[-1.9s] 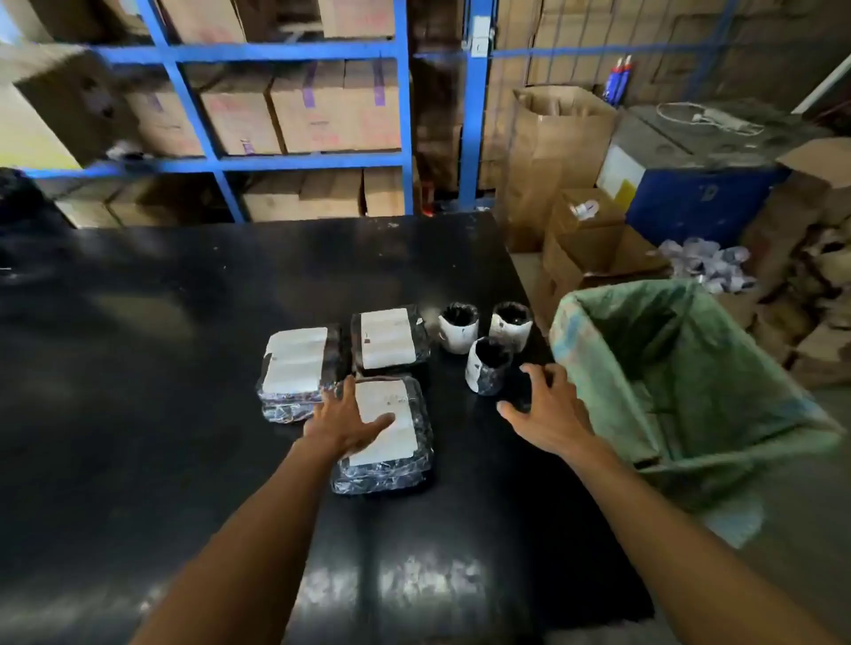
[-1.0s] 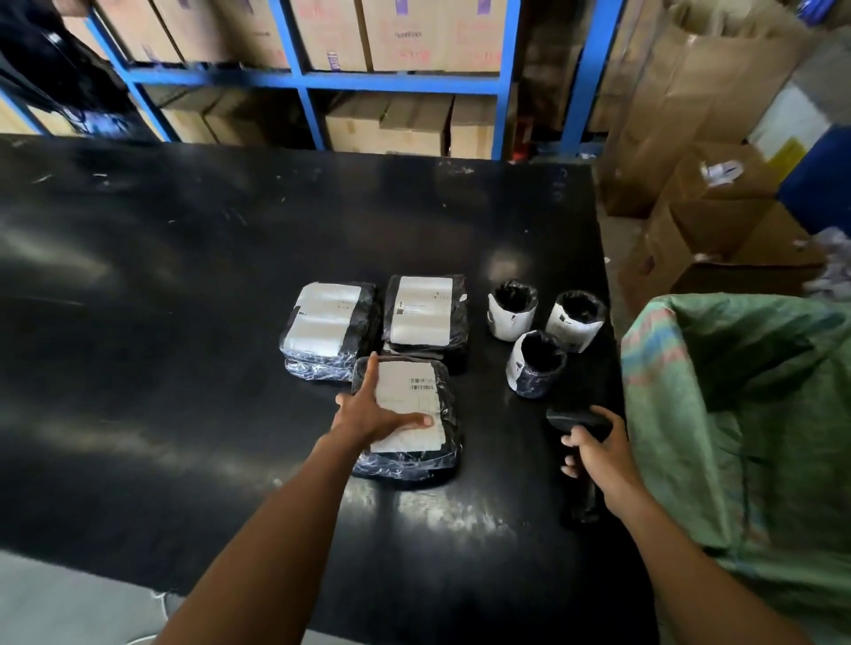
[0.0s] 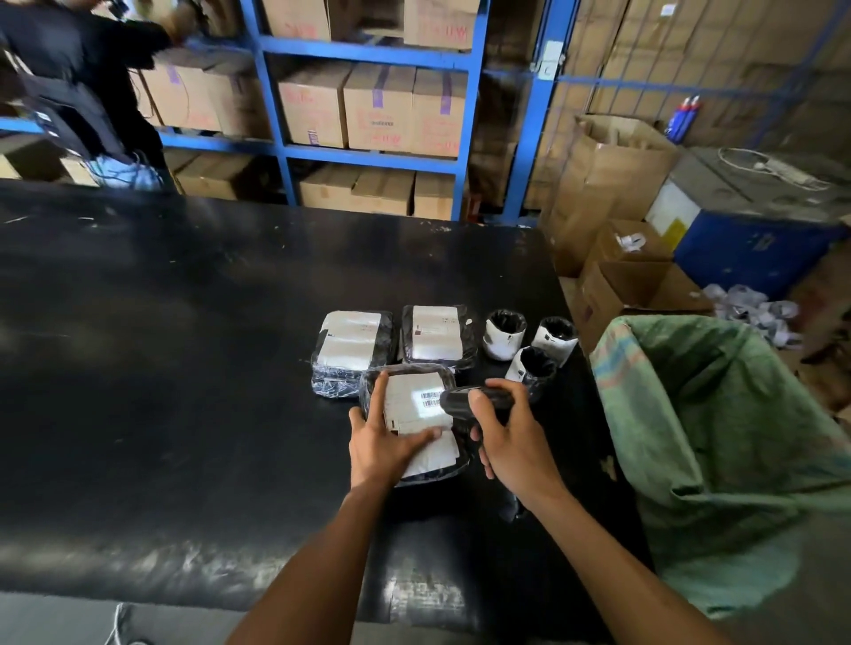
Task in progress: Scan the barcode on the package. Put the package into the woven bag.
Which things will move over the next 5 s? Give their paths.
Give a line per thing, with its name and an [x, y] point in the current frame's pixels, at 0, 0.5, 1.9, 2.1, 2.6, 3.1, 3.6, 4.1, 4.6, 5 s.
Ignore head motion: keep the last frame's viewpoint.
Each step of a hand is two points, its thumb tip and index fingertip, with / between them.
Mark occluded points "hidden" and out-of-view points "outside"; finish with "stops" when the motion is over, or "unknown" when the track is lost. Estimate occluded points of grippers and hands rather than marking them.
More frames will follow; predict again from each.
black handheld barcode scanner: [489, 415] [491, 402] [487, 481] stops
black-wrapped flat package with white label: [416, 423] [416, 421] [538, 407] [630, 383] [720, 391] [624, 415] [613, 429] [618, 417] [628, 415] [643, 416]
left hand: [444, 430]/[387, 370] [444, 426]/[387, 367] [561, 416]/[505, 353] [623, 359]/[590, 332] [672, 336]/[631, 320] [648, 339]/[620, 318] [646, 343]/[618, 320] [649, 344]/[623, 320] [651, 348]/[624, 324] [648, 345]/[613, 327]
right hand: [472, 393]/[481, 384] [467, 405]/[486, 375] [572, 373]/[581, 359] [651, 351]/[654, 337] [742, 367]/[745, 359] [634, 395]/[635, 393] [618, 414]/[623, 410] [591, 408]/[589, 395] [600, 428]/[595, 405] [657, 383]/[661, 369]

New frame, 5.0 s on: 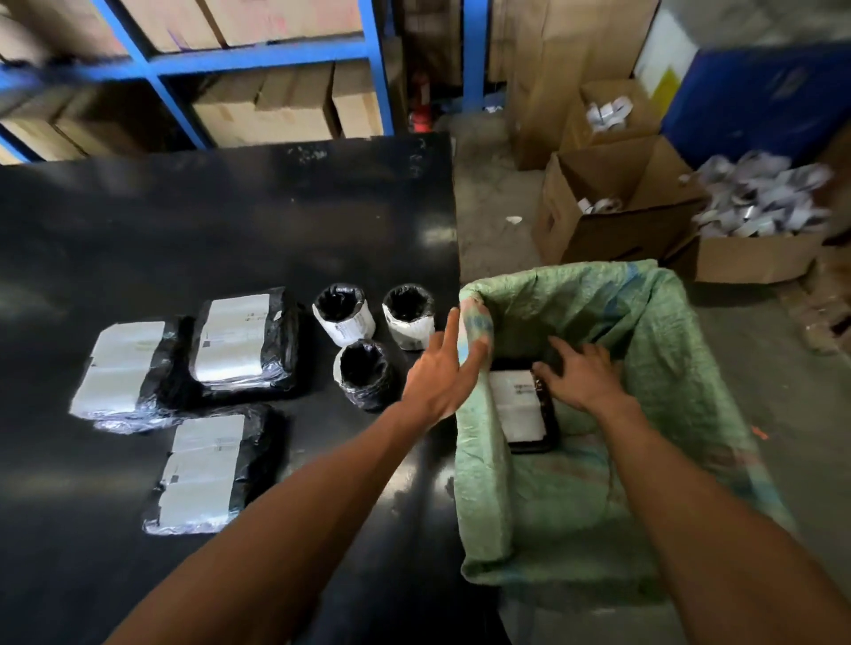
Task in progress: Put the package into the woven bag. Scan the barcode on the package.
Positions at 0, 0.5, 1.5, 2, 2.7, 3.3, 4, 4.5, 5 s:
black handheld barcode scanner: [299, 523] [299, 523] [317, 545] [309, 474] [235, 448] [289, 494] [302, 529] stops
black-wrapped flat package with white label: [210, 468] [210, 468] [225, 465] [213, 474] [186, 457] [180, 464] [183, 460] [456, 401] [572, 465]
left hand: [486, 337]/[454, 306] [307, 375]/[297, 348] [211, 492]/[181, 419] [207, 495]/[171, 434] [180, 474]/[134, 418] [165, 482]/[121, 426] [170, 487]/[130, 421] [433, 414]/[403, 333] [516, 344]/[469, 317]
right hand: [536, 363]/[555, 337] [432, 337]/[458, 303] [268, 565]/[303, 503] [268, 478]/[279, 462] [176, 420]/[202, 426] [236, 497]/[277, 467] [272, 485]/[311, 449] [494, 373]/[518, 347] [591, 430]/[600, 414]

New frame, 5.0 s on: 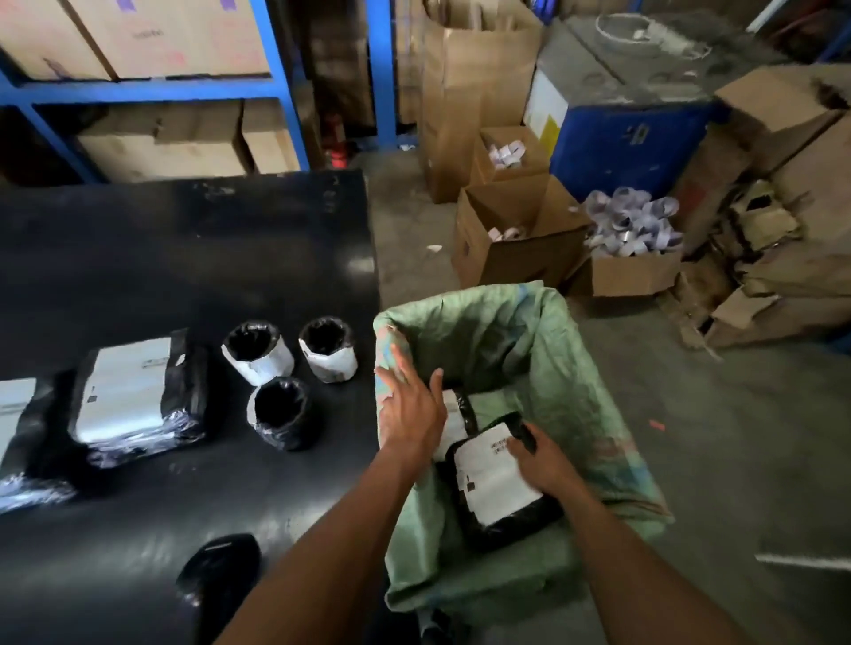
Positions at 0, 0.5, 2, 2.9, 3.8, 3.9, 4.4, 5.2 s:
black handheld barcode scanner: [217, 588] [217, 588] [217, 588] [217, 588] [218, 587] [209, 567] [93, 457] outside
black-wrapped flat package with white label: [497, 479] [461, 508] [462, 515] hidden hidden hidden hidden hidden
black-wrapped flat package with white label: [13, 428] [13, 428] [13, 428] [13, 428] [11, 428] [21, 426] outside outside
left hand: [432, 368]/[386, 347] [420, 376]/[378, 349] [426, 383]/[389, 349] [33, 438]/[2, 417] [9, 445]/outside [5, 446]/outside outside outside
right hand: [508, 443]/[517, 426] [473, 481]/[489, 472] [457, 497]/[472, 470] [215, 435]/[247, 415] [172, 604]/[222, 539] [173, 570]/[198, 537] [43, 445]/[65, 440] outside

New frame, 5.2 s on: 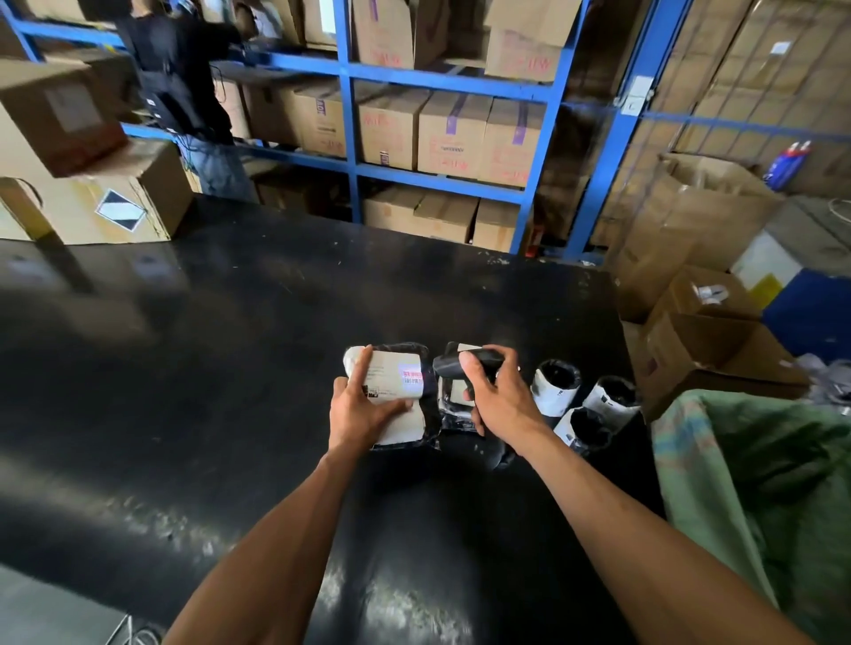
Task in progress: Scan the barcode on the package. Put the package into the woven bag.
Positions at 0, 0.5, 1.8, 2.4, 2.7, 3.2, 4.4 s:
black handheld barcode scanner: [476, 379] [487, 384] [488, 505] stops
black-wrapped flat package with white label: [391, 395] [406, 398] [431, 418] [707, 447] [837, 490] [743, 508] [684, 495]
left hand: [411, 402]/[371, 347] [428, 404]/[387, 348] [447, 425]/[409, 373] [672, 394]/[645, 378] [769, 425]/[718, 403] [741, 437]/[706, 396] [736, 437]/[699, 394]
right hand: [465, 352]/[479, 354] [477, 354]/[486, 360] [496, 472]/[523, 442] [728, 427]/[741, 404] outside [757, 486]/[762, 469] [657, 505]/[660, 471]

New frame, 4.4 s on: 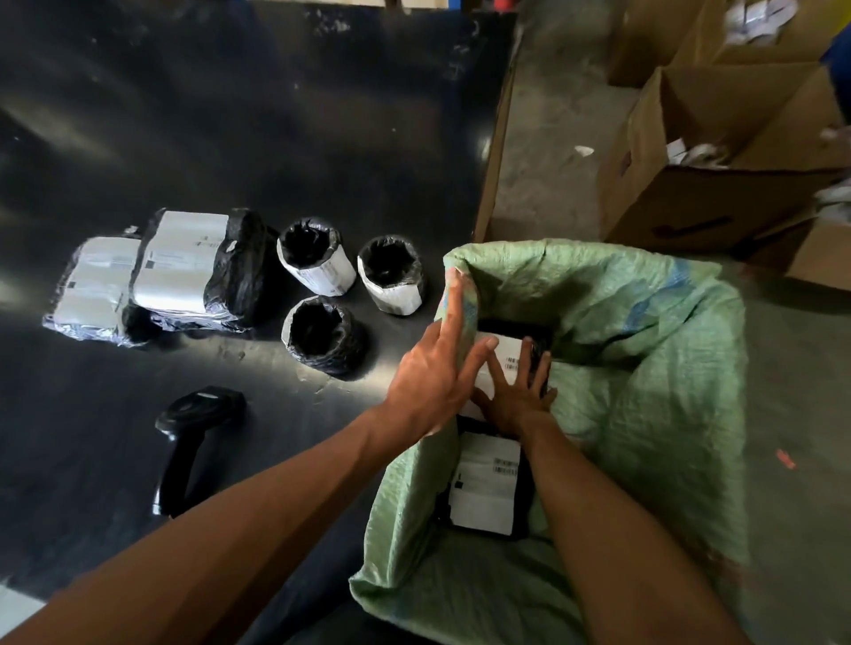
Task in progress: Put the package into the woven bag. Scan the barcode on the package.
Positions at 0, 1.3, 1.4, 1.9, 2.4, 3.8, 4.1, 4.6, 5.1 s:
black handheld barcode scanner: [190, 432] [190, 432] [190, 432] [190, 432] [190, 432] outside outside outside outside
black-wrapped flat package with white label: [500, 378] [497, 405] stops
black-wrapped flat package with white label: [101, 286] [101, 286] [101, 286] [101, 286] [101, 286] [12, 323] [0, 324] [14, 326] [12, 326]
left hand: [494, 339]/[456, 271] [370, 302]/[338, 249] [307, 287]/[281, 237] [53, 274]/[29, 240] [76, 292]/[52, 274] [9, 330]/outside outside [7, 337]/outside [3, 336]/outside
right hand: [466, 389]/[489, 345] [483, 311]/[525, 283] [433, 292]/[478, 260] [133, 319]/[190, 275] [110, 403]/[194, 354] outside outside outside outside

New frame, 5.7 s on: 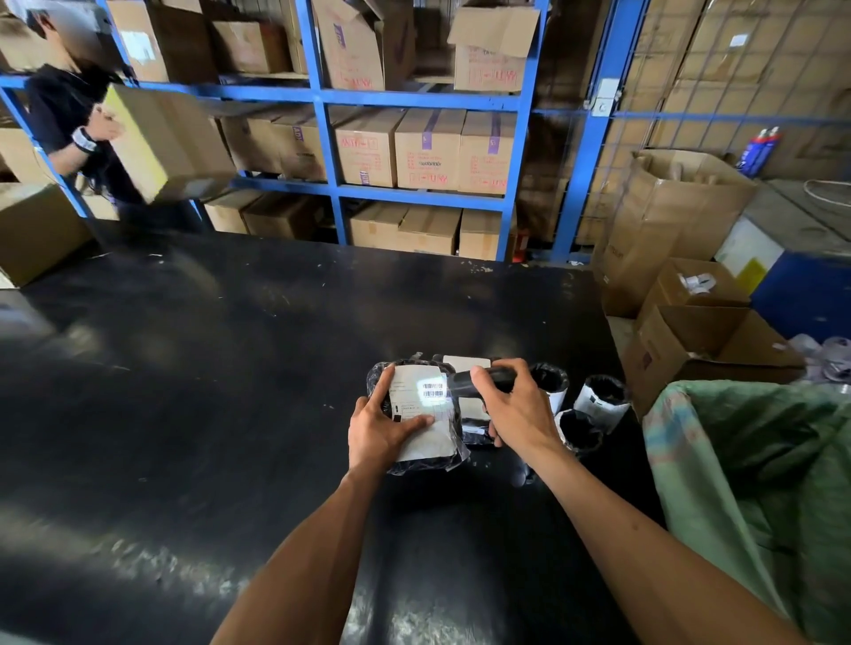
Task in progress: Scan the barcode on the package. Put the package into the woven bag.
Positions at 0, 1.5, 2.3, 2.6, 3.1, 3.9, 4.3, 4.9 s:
black handheld barcode scanner: [487, 396] [525, 543] stops
black-wrapped flat package with white label: [419, 414] [523, 424] [804, 534] [740, 577] [739, 583] [736, 588] [764, 594] hidden
left hand: [434, 416]/[393, 365] [534, 428]/[481, 382] [745, 434]/[696, 405] [728, 433]/[683, 404] [719, 432]/[687, 394] [733, 440]/[725, 395] [718, 446]/[678, 415] [466, 384]/[425, 355]
right hand: [474, 367]/[489, 370] [577, 480]/[583, 461] [809, 521]/[816, 494] [742, 563]/[751, 547] [728, 603]/[748, 541] [713, 610]/[697, 538] [745, 493]/[743, 484] [511, 487]/[534, 471]

